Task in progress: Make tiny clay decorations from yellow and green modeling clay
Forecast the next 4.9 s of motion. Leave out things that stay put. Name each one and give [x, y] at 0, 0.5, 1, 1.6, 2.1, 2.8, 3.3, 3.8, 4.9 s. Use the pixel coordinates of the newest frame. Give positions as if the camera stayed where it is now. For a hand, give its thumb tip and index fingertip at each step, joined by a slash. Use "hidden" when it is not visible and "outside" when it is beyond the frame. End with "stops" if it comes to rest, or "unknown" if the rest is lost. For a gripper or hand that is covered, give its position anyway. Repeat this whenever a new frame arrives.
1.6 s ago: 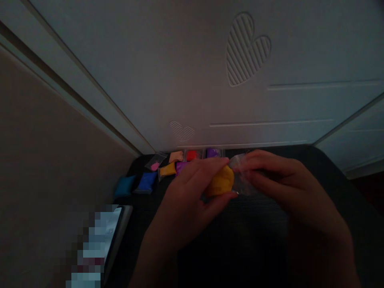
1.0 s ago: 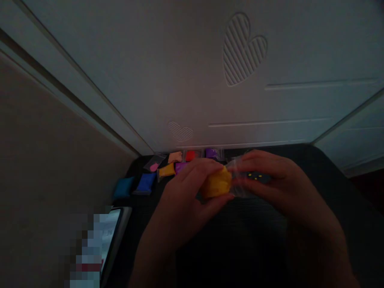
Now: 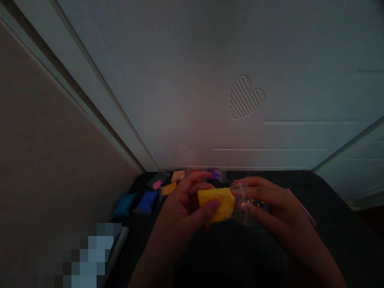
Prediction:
bag of bright yellow clay: [221, 204] [222, 205] [220, 207] [216, 209] [215, 208] [215, 203] [215, 203] [210, 201] [191, 188]
small yellow clay piece: hidden hidden hidden hidden hidden [260, 188] [251, 198] [260, 194] [286, 198]
left hand: [218, 200]/[209, 179] [219, 208]/[213, 190] [224, 215]/[223, 202] [227, 214]/[222, 205] [224, 212]/[217, 198] [221, 204]/[211, 192] [222, 204]/[214, 192] [215, 200]/[208, 190] [195, 187]/[190, 178]
right hand: [242, 209]/[232, 194] [241, 215]/[234, 198] [239, 214]/[232, 203] [235, 218]/[229, 210] [239, 214]/[229, 199] [264, 193]/[260, 186] [243, 208]/[239, 201] [252, 200]/[250, 199] [281, 198]/[284, 193]

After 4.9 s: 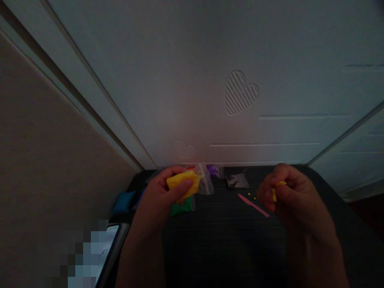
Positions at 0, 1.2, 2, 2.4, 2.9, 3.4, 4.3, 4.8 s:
bag of bright yellow clay: [188, 182] [186, 182] [187, 182] [186, 182] [187, 182] [188, 182] [199, 183] [213, 187]
small yellow clay piece: [277, 189] [315, 163] [306, 161] [308, 163] [295, 156] hidden hidden hidden
left hand: [192, 182]/[187, 173] [189, 181]/[186, 172] [189, 181]/[186, 173] [190, 180]/[187, 172] [190, 181]/[187, 173] [191, 181]/[187, 173] [203, 183]/[199, 170] [215, 186]/[214, 176]
right hand: [273, 189]/[276, 184] [315, 166]/[317, 157] [313, 158]/[304, 162] [313, 156]/[306, 163] [298, 158]/[293, 153] [296, 163]/[296, 163] [272, 162]/[265, 160] [252, 170]/[247, 167]

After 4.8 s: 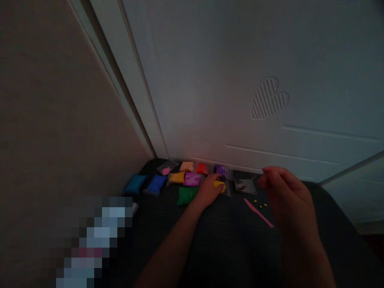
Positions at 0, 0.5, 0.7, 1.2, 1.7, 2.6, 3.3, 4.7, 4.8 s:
right hand: [271, 175]/[266, 172] [226, 193]/[223, 193] [229, 203]/[225, 204] [242, 218]/[239, 218] unknown

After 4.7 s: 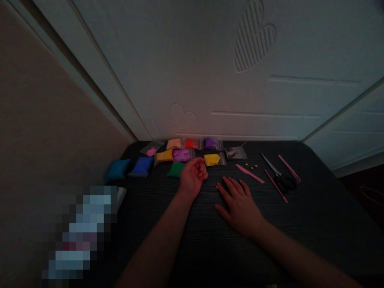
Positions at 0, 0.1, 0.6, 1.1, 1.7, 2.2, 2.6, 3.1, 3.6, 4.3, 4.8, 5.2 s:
pink plastic clay knife: [250, 174] [250, 174] [250, 174] [250, 174] [250, 174] [250, 174] [250, 174] [250, 174] [249, 172] [242, 174] [227, 181] [226, 179]
left hand: [199, 161]/[205, 161] [198, 161]/[204, 161] [200, 162]/[205, 161] [200, 161]/[205, 162] [201, 161]/[206, 161] [201, 161]/[206, 162] [202, 162]/[207, 162] [206, 163]/[210, 163] [217, 187]/[220, 183] [217, 184]/[219, 185] [219, 183]/[220, 184] [220, 183]/[220, 185]
right hand: [218, 207]/[217, 187] [218, 208]/[215, 188] [217, 209]/[216, 186] [215, 214]/[211, 191] [217, 211]/[211, 190] [218, 206]/[216, 183] [218, 205]/[215, 183] [223, 195]/[220, 178] [257, 177]/[257, 177] [251, 181]/[250, 182] [235, 194]/[226, 180] [235, 190]/[228, 180]

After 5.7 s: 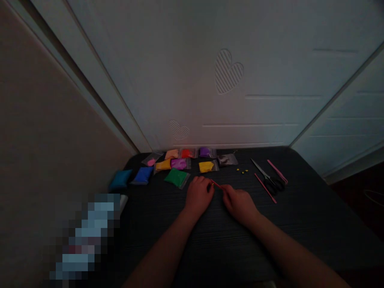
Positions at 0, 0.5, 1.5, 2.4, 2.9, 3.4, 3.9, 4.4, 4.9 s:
pink plastic clay knife: [218, 186] [218, 185] [219, 188] [219, 186] [235, 183] [236, 180] stops
small yellow clay piece: [213, 185] [211, 185] [211, 184] [206, 180] [210, 187] [210, 187] [208, 179] [203, 174] hidden
left hand: [212, 186]/[213, 187] [206, 183]/[210, 181] [209, 185]/[214, 182] [206, 182]/[208, 181] [208, 184]/[209, 185] [211, 188]/[210, 186] [208, 181]/[208, 179] [202, 176]/[203, 171] [194, 170]/[197, 174]
right hand: [225, 194]/[221, 189] [225, 194]/[221, 188] [225, 197]/[222, 190] [226, 195]/[222, 189] [238, 184]/[238, 186] [239, 183]/[237, 181] stops

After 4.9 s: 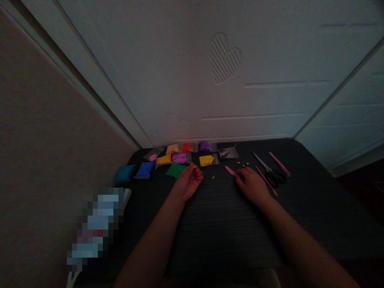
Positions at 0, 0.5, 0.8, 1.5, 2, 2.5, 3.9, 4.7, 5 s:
bag of green clay: [176, 170] [176, 170] [176, 170] [176, 170] [176, 170] [176, 170] [166, 171] stops
left hand: [193, 164]/[196, 167] [199, 169]/[200, 163] [201, 171]/[201, 164] [195, 164]/[196, 170] [193, 164]/[195, 172] [195, 166]/[197, 169] [189, 166]/[188, 160] [195, 167]/[194, 159] [198, 169]/[197, 162]

